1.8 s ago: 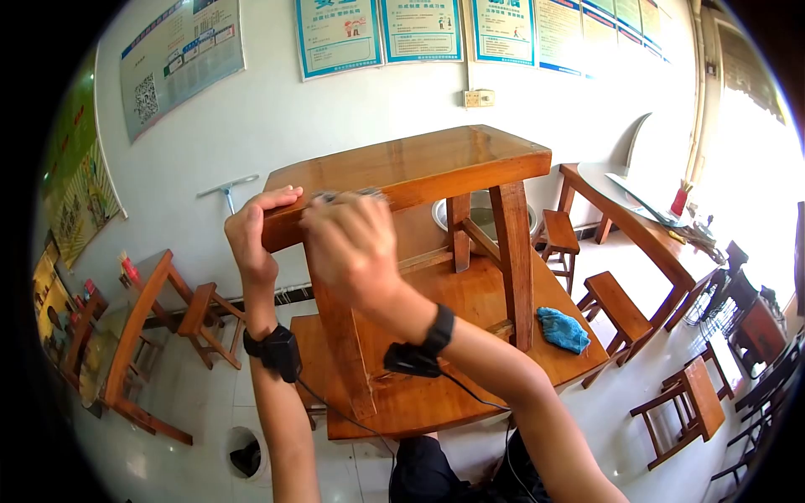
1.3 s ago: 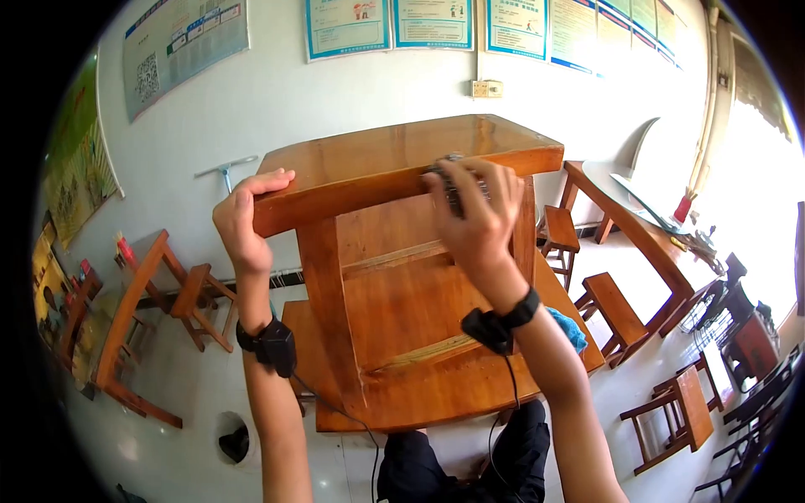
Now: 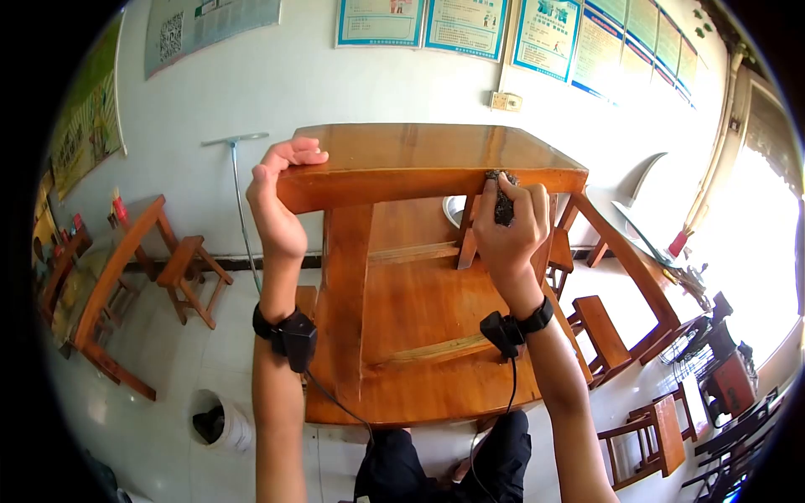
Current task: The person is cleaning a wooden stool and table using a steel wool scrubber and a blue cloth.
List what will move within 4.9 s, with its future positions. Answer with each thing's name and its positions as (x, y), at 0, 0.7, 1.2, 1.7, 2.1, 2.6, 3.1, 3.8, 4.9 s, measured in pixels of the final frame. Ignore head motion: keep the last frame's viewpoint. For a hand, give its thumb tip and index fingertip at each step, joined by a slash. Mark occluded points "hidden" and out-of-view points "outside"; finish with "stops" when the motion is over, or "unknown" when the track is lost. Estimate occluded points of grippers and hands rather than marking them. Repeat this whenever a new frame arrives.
steel wool scrubber: (502, 197) (489, 202) (392, 193) (402, 198) (488, 202) (483, 207) (463, 209) (484, 195) (455, 191)
left hand: (254, 159)/(312, 142) (249, 171)/(311, 144) (254, 170)/(308, 138) (254, 166)/(312, 146) (252, 167)/(311, 142) (257, 164)/(315, 158) (249, 168)/(309, 170) stops
right hand: (488, 182)/(492, 179) (486, 192)/(486, 186) (382, 189)/(386, 182) (394, 198)/(393, 189) (477, 186)/(481, 180) (473, 194)/(476, 188) (452, 198)/(453, 195) (477, 201)/(478, 192) (453, 206)/(449, 197)

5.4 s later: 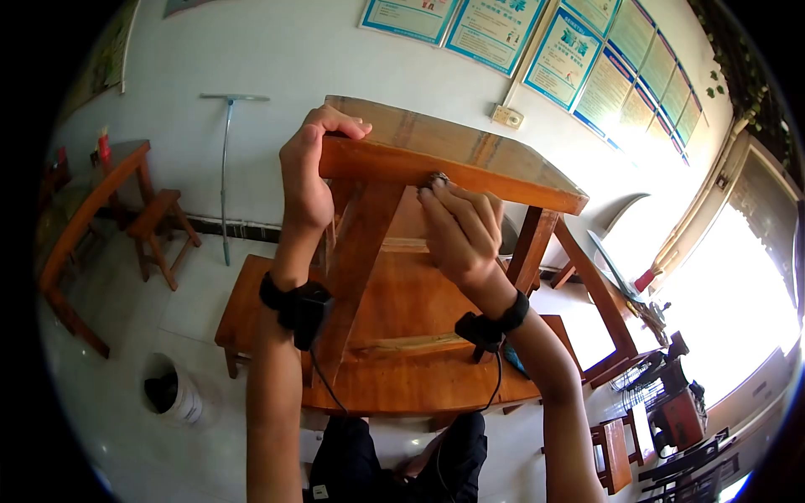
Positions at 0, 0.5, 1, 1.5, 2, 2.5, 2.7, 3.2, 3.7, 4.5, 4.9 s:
steel wool scrubber: (439, 182) (432, 180) (454, 166) (439, 159) (430, 175) (447, 175) (404, 157) (453, 322) (429, 373) (421, 378) (413, 379)
blue cloth: (513, 357) (513, 357) (513, 357) (513, 357) (513, 357) (513, 357) (513, 357) (513, 357) (513, 357) (528, 337) (588, 236)
left hand: (309, 120)/(354, 135) (313, 120)/(356, 136) (334, 126)/(356, 137) (363, 153)/(360, 132) (339, 126)/(356, 130) (323, 128)/(356, 131) (318, 128)/(355, 126) (359, 255)/(334, 222) (421, 374)/(421, 365) (428, 389)/(425, 374) (421, 392)/(416, 377)
right hand: (438, 201)/(433, 188) (429, 195)/(426, 187) (447, 169)/(449, 159) (443, 174)/(440, 164) (431, 195)/(425, 184) (444, 183)/(441, 176) (397, 168)/(395, 158) (441, 317)/(451, 313) (435, 404)/(445, 376) (523, 341)/(530, 330) (571, 243)/(609, 221)

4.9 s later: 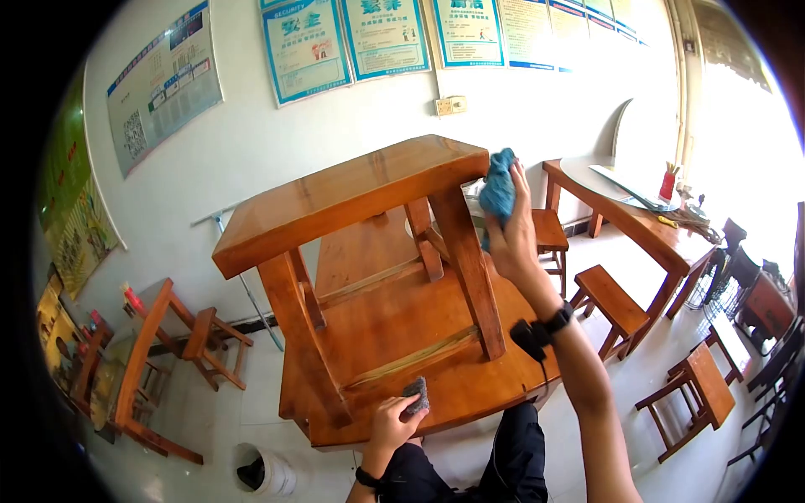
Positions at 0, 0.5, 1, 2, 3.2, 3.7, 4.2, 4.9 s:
steel wool scrubber: (415, 397) (412, 402) (408, 413) (415, 399) (409, 395) (391, 405) (369, 419) (408, 417)
blue cloth: (498, 191) (326, 239) (298, 312) (525, 336) (463, 369) (427, 385) (394, 389) (485, 378)
left hand: (427, 407)/(418, 394) (423, 412)/(416, 397) (420, 413)/(417, 400) (418, 409)/(413, 398) (411, 408)/(405, 395) (392, 412)/(384, 402) (370, 428)/(358, 417) (406, 425)/(398, 414)
right hand: (490, 207)/(514, 161) (330, 259)/(327, 211) (318, 327)/(284, 299) (531, 350)/(527, 325) (457, 383)/(457, 356) (423, 399)/(411, 375) (387, 411)/(372, 395) (485, 393)/(470, 374)

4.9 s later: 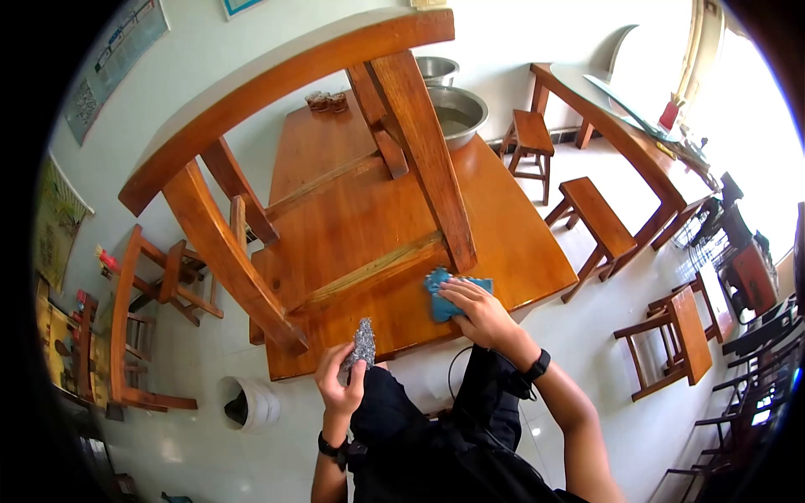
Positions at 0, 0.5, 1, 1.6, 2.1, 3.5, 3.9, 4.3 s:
steel wool scrubber: (362, 345) (325, 327) (186, 316) (164, 502) (138, 212) (166, 170) (174, 178) (189, 147)
blue cloth: (453, 294) (519, 261) stops
left hand: (361, 354)/(351, 341) (340, 337)/(320, 320) (206, 333)/(181, 319) outside/(167, 497) (110, 213)/(122, 179) (148, 168)/(140, 159) (172, 158)/(164, 153) (185, 127)/(175, 125)
right hand: (453, 312)/(435, 288) (502, 274)/(510, 239) (462, 226)/(447, 173) (271, 186)/(248, 168) (231, 86)/(237, 72) (251, 94)/(262, 60) stops

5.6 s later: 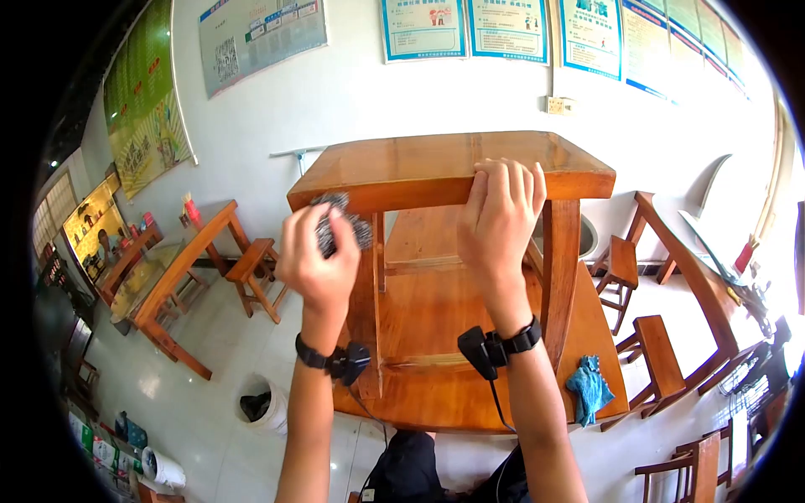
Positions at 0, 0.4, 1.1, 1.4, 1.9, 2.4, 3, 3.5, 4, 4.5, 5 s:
steel wool scrubber: (340, 225) (438, 208) (320, 228) (298, 220) (319, 213) (347, 206) (334, 227) (357, 258) (330, 263) (512, 391) (520, 396)
left hand: (343, 202)/(339, 199) (433, 201)/(429, 194) (309, 215)/(303, 210) (293, 203)/(286, 200) (310, 193)/(308, 188) (339, 189)/(336, 182) (326, 212)/(321, 206) (349, 243)/(348, 238) (328, 245)/(316, 233) (503, 393)/(512, 386) (537, 398)/(546, 386)
right hand: (478, 172)/(478, 172) (480, 173)/(482, 168) (478, 178)/(482, 170) (478, 178)/(482, 169) (480, 177)/(482, 169) (473, 182)/(482, 170) (461, 186)/(483, 169) (462, 186)/(483, 170) (462, 184)/(489, 172) (607, 266)/(613, 247) (592, 372)/(599, 358)

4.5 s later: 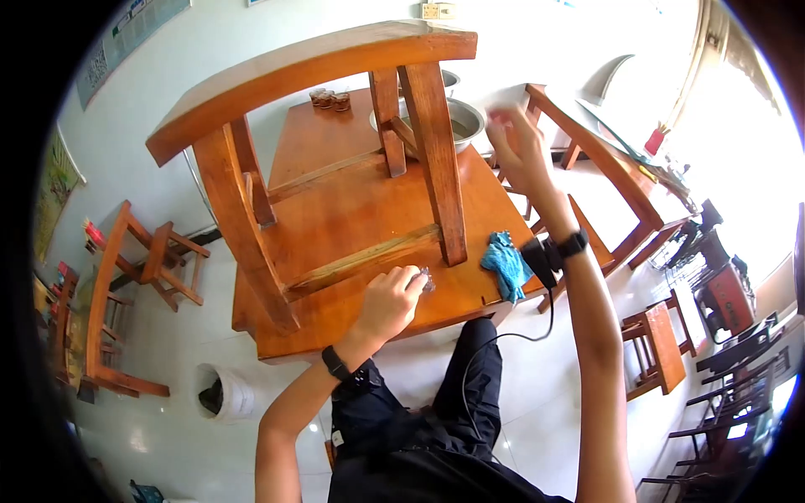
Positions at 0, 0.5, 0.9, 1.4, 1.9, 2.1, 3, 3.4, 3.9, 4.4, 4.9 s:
steel wool scrubber: (424, 280) (435, 284) (444, 287) stops
blue cloth: (506, 265) (506, 265) (500, 260) (479, 244) (370, 297) (351, 318) (289, 299) (280, 291) (350, 307) (314, 312) (331, 312)
left hand: (416, 286)/(422, 275) (455, 283)/(459, 269) (426, 302)/(430, 293) (419, 307)/(418, 296) (409, 291)/(405, 263) (382, 302)/(384, 281) (343, 297)/(328, 252) (380, 347)/(386, 320) (347, 320)/(352, 292) (268, 265)/(279, 251) (291, 303)/(293, 297)
right hand: (487, 125)/(491, 108) (507, 248)/(511, 234) (503, 253)/(515, 247) (503, 241)/(493, 231) (424, 279)/(410, 262) (402, 312)/(399, 295) (408, 239)/(410, 228) (402, 260)/(380, 236) (381, 222)/(368, 247) (389, 279)/(380, 271) (390, 257)/(391, 255)

